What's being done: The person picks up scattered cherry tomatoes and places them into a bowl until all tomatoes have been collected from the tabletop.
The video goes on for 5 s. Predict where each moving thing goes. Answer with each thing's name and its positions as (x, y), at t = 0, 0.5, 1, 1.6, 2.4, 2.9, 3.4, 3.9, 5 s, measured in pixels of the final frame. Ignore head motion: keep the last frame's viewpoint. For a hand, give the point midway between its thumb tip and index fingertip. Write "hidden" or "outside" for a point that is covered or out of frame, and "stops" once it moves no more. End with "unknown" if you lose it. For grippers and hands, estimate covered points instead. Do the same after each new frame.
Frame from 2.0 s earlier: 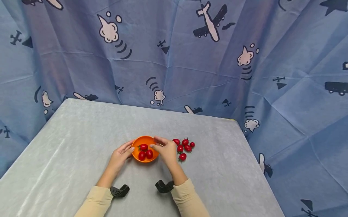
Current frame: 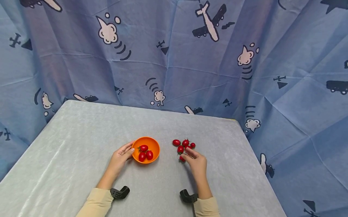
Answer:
red cherry tomato: (182, 158) (182, 158) (183, 157) (183, 157) (180, 155) (174, 152) (168, 149) (161, 147) (151, 146)
right hand: (190, 151) (189, 152) (187, 155) (187, 155) (185, 153) (179, 149) (172, 146) (165, 144) (155, 144)

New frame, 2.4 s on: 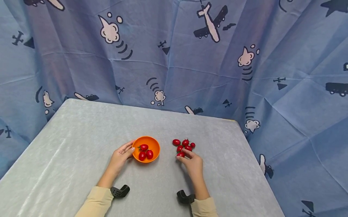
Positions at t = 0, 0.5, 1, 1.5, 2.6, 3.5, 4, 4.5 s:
red cherry tomato: (181, 155) (175, 152) (168, 148) (161, 147) (152, 145) (144, 147) (142, 149) (140, 149)
right hand: (185, 152) (179, 149) (172, 146) (166, 144) (155, 143) (148, 145) stops

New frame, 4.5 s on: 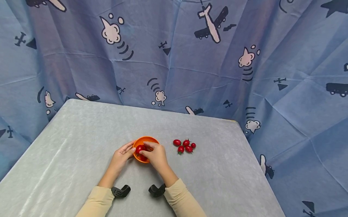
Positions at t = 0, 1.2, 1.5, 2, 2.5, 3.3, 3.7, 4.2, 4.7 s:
right hand: (148, 147) (179, 143) (187, 142) (196, 142) (200, 141) (200, 142) (199, 142) (199, 143) (195, 140)

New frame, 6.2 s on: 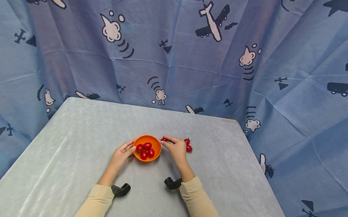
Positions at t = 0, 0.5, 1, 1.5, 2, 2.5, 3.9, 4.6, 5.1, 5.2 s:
small red cherry tomato: (164, 140) (156, 142) (151, 144) (148, 145) (147, 146) (146, 150) stops
right hand: (168, 139) (159, 141) (155, 143) (152, 144) (151, 145) (156, 143) (182, 144) (193, 143) (196, 144) (197, 144)

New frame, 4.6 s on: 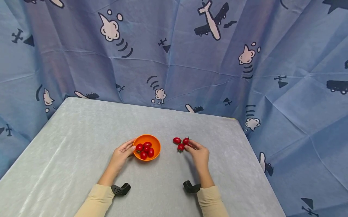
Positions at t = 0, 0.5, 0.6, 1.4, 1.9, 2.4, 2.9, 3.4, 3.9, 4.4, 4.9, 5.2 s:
red cherry tomato: (188, 147) (188, 147) (188, 147) (188, 147) (187, 147) (186, 146) (185, 145) (183, 145) (178, 144) (171, 142) (165, 140) (160, 140)
right hand: (193, 142) (196, 143) (196, 143) (195, 144) (193, 145) (191, 145) (191, 145) (189, 144) (183, 143) (176, 141) (169, 139) (165, 139)

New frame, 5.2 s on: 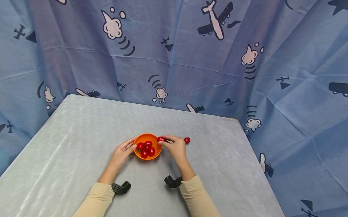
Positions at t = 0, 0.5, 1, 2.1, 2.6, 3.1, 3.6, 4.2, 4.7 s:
red cherry tomato: (161, 140) (155, 140) (150, 140) (145, 140) stops
right hand: (166, 139) (160, 139) (155, 138) (150, 139) (149, 139) (151, 138) (170, 139) (183, 142) (186, 143)

